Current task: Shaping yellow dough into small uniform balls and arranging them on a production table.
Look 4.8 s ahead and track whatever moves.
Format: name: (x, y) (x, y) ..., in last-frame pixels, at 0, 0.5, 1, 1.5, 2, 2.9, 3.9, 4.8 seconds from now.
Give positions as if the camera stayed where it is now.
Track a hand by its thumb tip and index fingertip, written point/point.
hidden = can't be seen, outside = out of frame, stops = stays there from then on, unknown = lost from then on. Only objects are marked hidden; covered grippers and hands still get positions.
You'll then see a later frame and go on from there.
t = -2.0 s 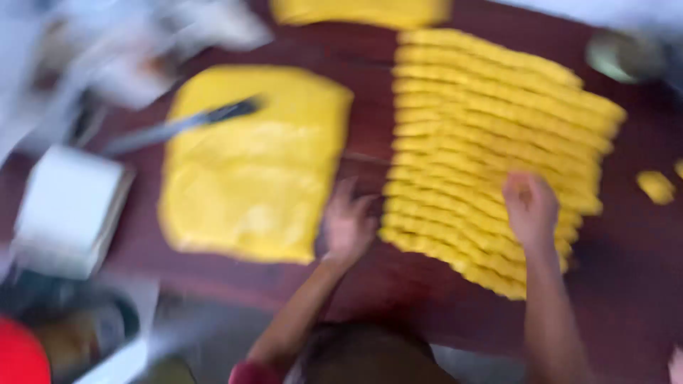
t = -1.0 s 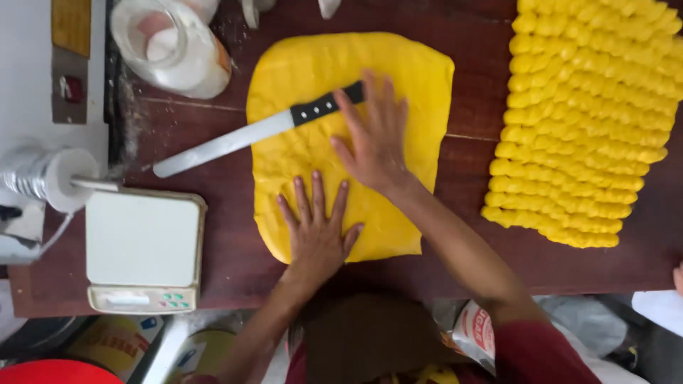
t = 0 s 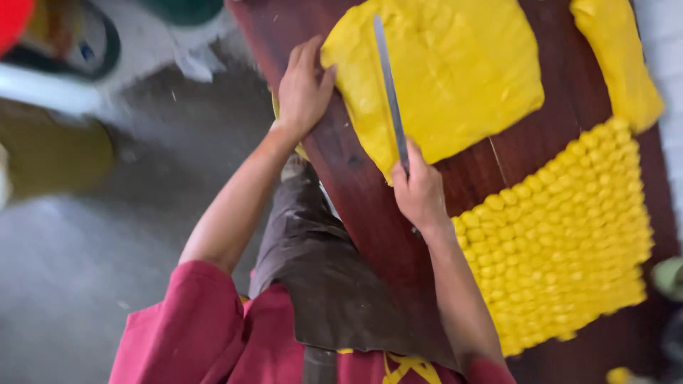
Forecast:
long black-handled knife: (393, 105) (376, 83) (369, 75) (447, 231) (415, 146) (414, 54) (481, 136) (405, 25)
long strip of yellow dough: hidden hidden (365, 122) (404, 131) (351, 154) (359, 110) stops
left hand: (337, 74)/(323, 43) (353, 67)/(334, 41) (345, 61)/(334, 44) (382, 86)/(383, 73) (346, 135)/(342, 117) (417, 48)/(415, 32) (404, 87)/(400, 68) outside
right hand: (399, 166)/(402, 140) (404, 137)/(392, 97) (391, 126)/(380, 84) (461, 280)/(454, 245) (430, 199)/(433, 165) (406, 90)/(408, 67) (489, 191)/(495, 154) (441, 83)/(431, 33)

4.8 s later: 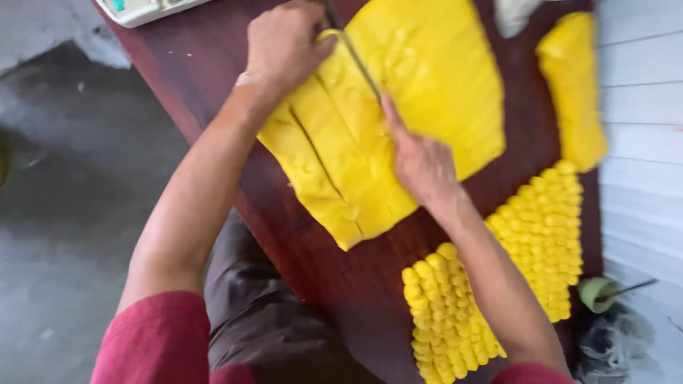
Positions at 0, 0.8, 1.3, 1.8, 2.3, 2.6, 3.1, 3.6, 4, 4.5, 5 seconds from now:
long black-handled knife: (368, 80) (495, 246) (393, 57) (446, 125) (476, 238) (568, 243) (569, 65) (615, 62) (658, 59) stops
long strip of yellow dough: (302, 171) (302, 171) (302, 171) (302, 171) (302, 171) (302, 171) (302, 171) (328, 127) (346, 142) (387, 156) (439, 256)
left hand: (340, 41)/(325, 31) (417, 143)/(414, 113) (377, 45)/(361, 20) unknown
right hand: (404, 144)/(394, 97) (498, 295)/(503, 264) (424, 120)/(413, 74) (456, 170)/(454, 127) (495, 287)/(491, 250) (540, 288)/(558, 256) (551, 125)/(574, 91) (543, 44)/(569, 7) (440, 208)/(429, 211) (399, 224)/(406, 226) (480, 349)/(477, 347)

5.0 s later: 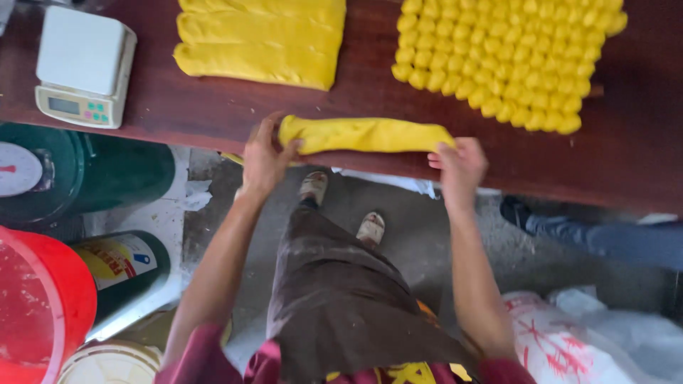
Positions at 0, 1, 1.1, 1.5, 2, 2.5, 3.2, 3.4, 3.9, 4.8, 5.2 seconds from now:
long strip of yellow dough: (365, 135) (381, 143) (392, 145) (417, 118) (410, 145) (403, 150) (400, 155) (406, 128) (388, 139) (398, 149) (426, 139)
left hand: (293, 144)/(276, 113) (361, 161)/(370, 136) (373, 165)/(384, 138) (412, 124)/(415, 84) (430, 160)/(441, 125) (378, 166)/(383, 129) (330, 137)/(307, 98) (317, 147)/(304, 104) (317, 124)/(306, 82) (374, 169)/(367, 132) (386, 141)/(381, 105)
right hand: (450, 150)/(453, 151) (395, 166)/(413, 145) (387, 167)/(402, 145) (433, 116)/(475, 80) (451, 157)/(494, 137) (415, 171)/(444, 141) (323, 141)/(343, 101) (326, 133)/(352, 87) (393, 121)/(447, 93) (435, 183)/(474, 154) (493, 159)/(536, 129)

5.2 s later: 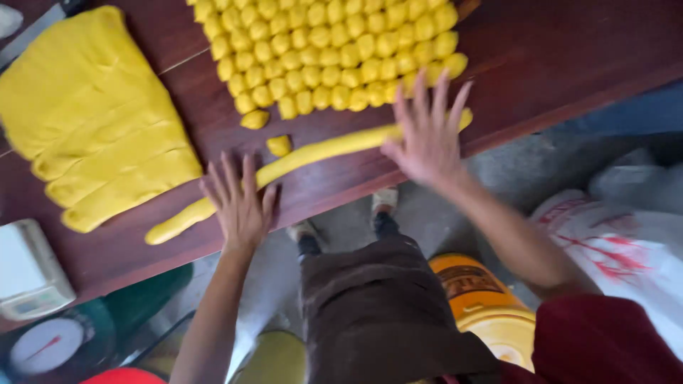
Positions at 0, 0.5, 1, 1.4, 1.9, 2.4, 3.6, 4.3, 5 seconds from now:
long strip of yellow dough: (307, 156) (295, 193) (278, 205) (208, 218) (197, 209) (206, 206) (110, 253) (173, 178) (146, 231)
small yellow dough lump: (280, 145) (280, 145) (280, 145) (280, 145) (257, 136) hidden hidden hidden hidden
small yellow dough ball: hidden hidden hidden (320, 230) (257, 138) (251, 41) hidden hidden hidden
small yellow dough ball: hidden hidden hidden hidden hidden hidden (130, 188) outside hidden
left hand: (266, 189)/(237, 160) (379, 185)/(367, 147) (418, 171)/(415, 144) (307, 249)/(305, 233) (183, 168)/(192, 166) (222, 147)/(232, 151) (164, 208)/(135, 165) (156, 144)/(163, 141) (199, 155)/(193, 114)
right hand: (374, 145)/(395, 91) (413, 151)/(437, 102) (425, 162)/(434, 138) (301, 225)/(303, 216) (246, 138)/(250, 123) (244, 57)/(244, 31) (130, 200)/(108, 179) outside (169, 143)/(152, 116)

